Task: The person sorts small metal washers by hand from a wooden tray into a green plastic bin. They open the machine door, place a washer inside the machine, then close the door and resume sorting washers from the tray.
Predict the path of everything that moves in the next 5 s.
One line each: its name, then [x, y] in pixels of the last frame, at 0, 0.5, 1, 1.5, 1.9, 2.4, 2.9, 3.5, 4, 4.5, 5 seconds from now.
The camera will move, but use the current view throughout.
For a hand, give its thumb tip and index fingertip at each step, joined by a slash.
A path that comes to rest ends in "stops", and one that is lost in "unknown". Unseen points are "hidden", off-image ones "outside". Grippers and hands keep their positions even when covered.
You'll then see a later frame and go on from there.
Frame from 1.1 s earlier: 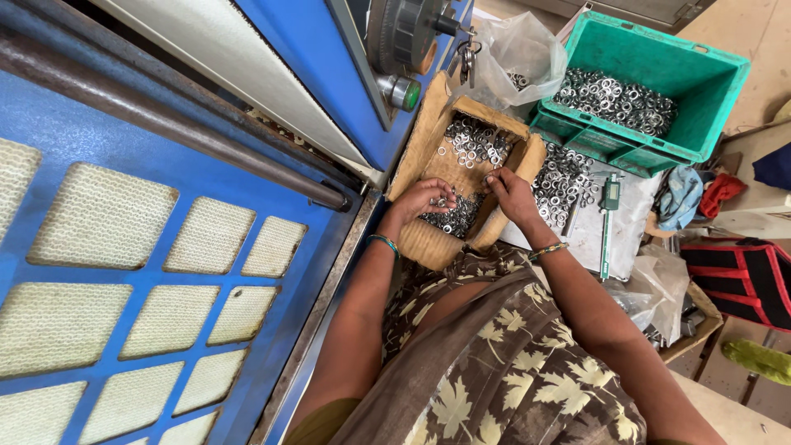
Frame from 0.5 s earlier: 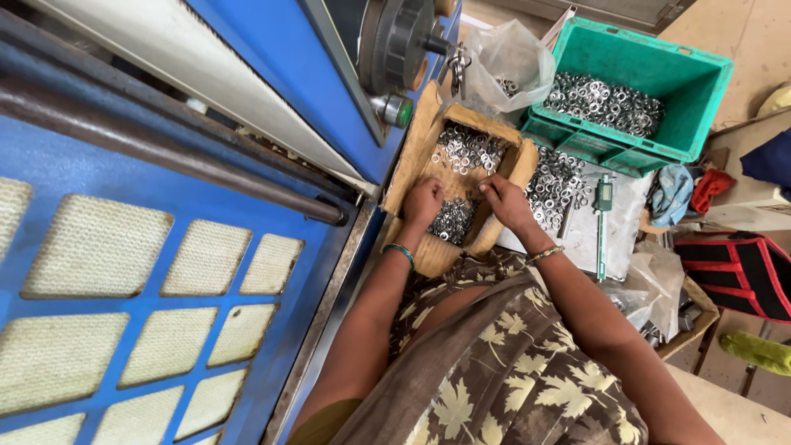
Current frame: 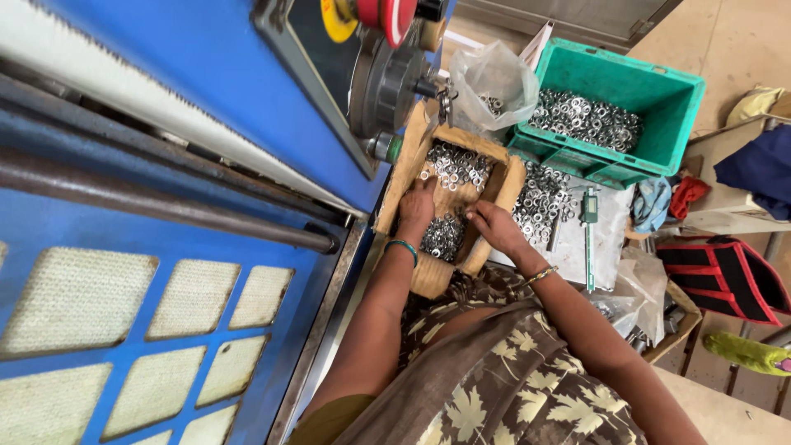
left hand: [426, 192]/[433, 179] [437, 174]/[438, 172] [436, 183]/[436, 165] [444, 188]/[448, 177] [447, 192]/[448, 179] [442, 199]/[444, 196] [453, 204]/[457, 197] [444, 207]/[447, 202] [401, 248]/[399, 240] [211, 180]/[163, 176] [225, 170]/[203, 170]
right hand: [469, 216]/[470, 212] [471, 215]/[472, 210] [481, 215]/[480, 211] [483, 216]/[481, 211] [485, 215]/[484, 211] [487, 213]/[484, 208] [488, 212]/[487, 209] [470, 206]/[476, 202] [446, 206]/[453, 201] [450, 208]/[456, 202] [455, 208]/[456, 204]

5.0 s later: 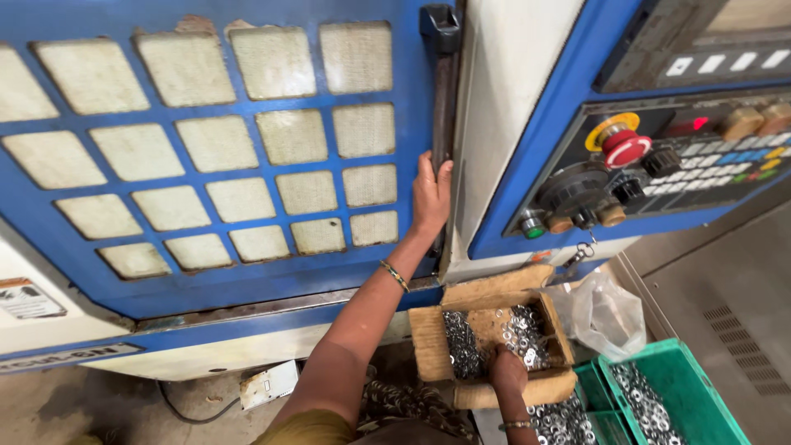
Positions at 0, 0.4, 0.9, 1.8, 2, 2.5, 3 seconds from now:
small metal washer: hidden hidden [501, 349] [439, 244] [429, 214] [405, 169] [418, 163]
left hand: [448, 163]/[437, 155] [443, 162]/[436, 154] [443, 168]/[437, 163] [435, 191]/[424, 178] [365, 170]/[354, 168] [308, 177]/[292, 146] [293, 211]/[288, 171]
right hand: [493, 349]/[495, 349] [494, 344]/[495, 341] [500, 342]/[501, 334] [447, 245]/[444, 239] [439, 215]/[430, 210] [405, 173]/[406, 161] [416, 167]/[419, 157]

